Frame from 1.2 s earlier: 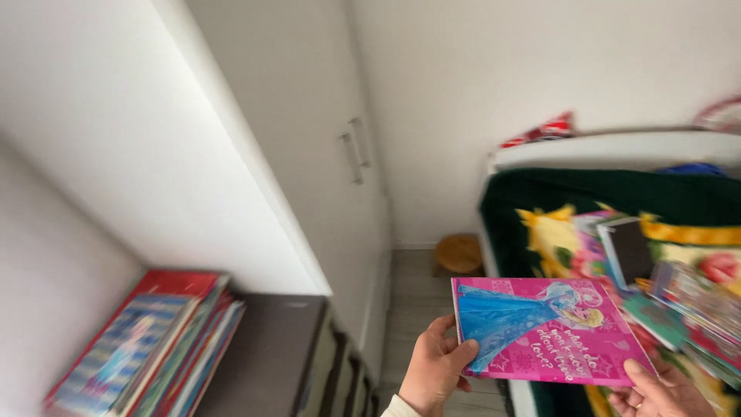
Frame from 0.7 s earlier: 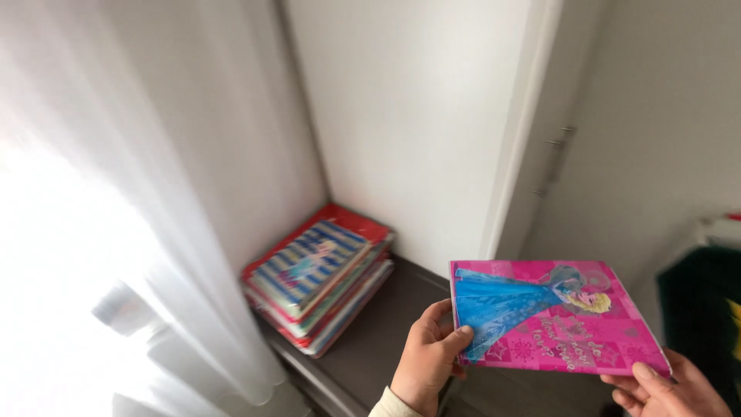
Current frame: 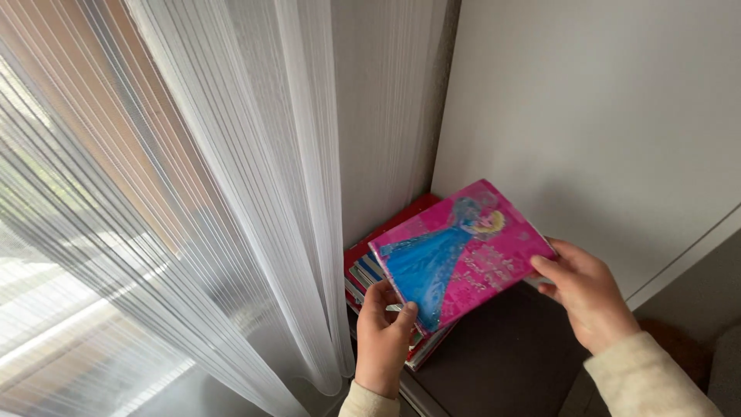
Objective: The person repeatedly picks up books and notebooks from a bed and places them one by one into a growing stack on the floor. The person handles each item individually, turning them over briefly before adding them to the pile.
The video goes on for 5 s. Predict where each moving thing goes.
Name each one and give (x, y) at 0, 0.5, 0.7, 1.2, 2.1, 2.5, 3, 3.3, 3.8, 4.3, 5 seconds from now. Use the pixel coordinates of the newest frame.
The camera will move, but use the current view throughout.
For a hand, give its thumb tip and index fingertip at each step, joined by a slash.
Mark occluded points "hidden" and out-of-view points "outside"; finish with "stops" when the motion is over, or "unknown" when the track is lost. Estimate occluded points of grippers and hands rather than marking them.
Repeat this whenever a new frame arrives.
pink Frozen notebook: (460, 254) (410, 254) (411, 252) (411, 257) (415, 241) (424, 248) (434, 249) (434, 249) hidden hidden hidden
left hand: (410, 303)/(403, 284) (384, 296)/(372, 287) (387, 294)/(374, 283) (391, 295)/(377, 288) (421, 298)/(425, 278) (424, 303)/(425, 280) (452, 305)/(448, 279) (545, 339)/(545, 317) outside/(692, 410) outside outside
right hand: (535, 260)/(531, 243) (468, 245)/(464, 238) (468, 245)/(465, 237) (469, 250)/(471, 242) (444, 260)/(447, 243) (448, 259)/(451, 247) (546, 305)/(544, 291) (721, 397)/(709, 377) outside outside outside

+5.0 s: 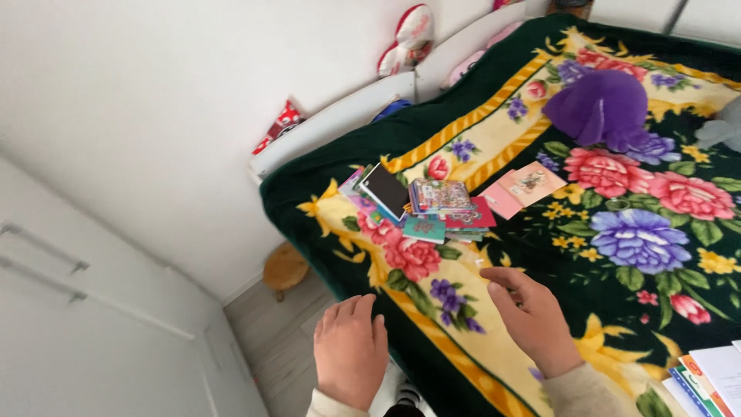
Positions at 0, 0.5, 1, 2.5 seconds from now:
left hand: (379, 317)/(373, 297) (406, 249)/(403, 240) (415, 214)/(415, 214) (436, 209)/(430, 210)
right hand: (492, 283)/(479, 273) (494, 259)/(485, 257) (471, 223)/(464, 224) (480, 195)/(489, 202)

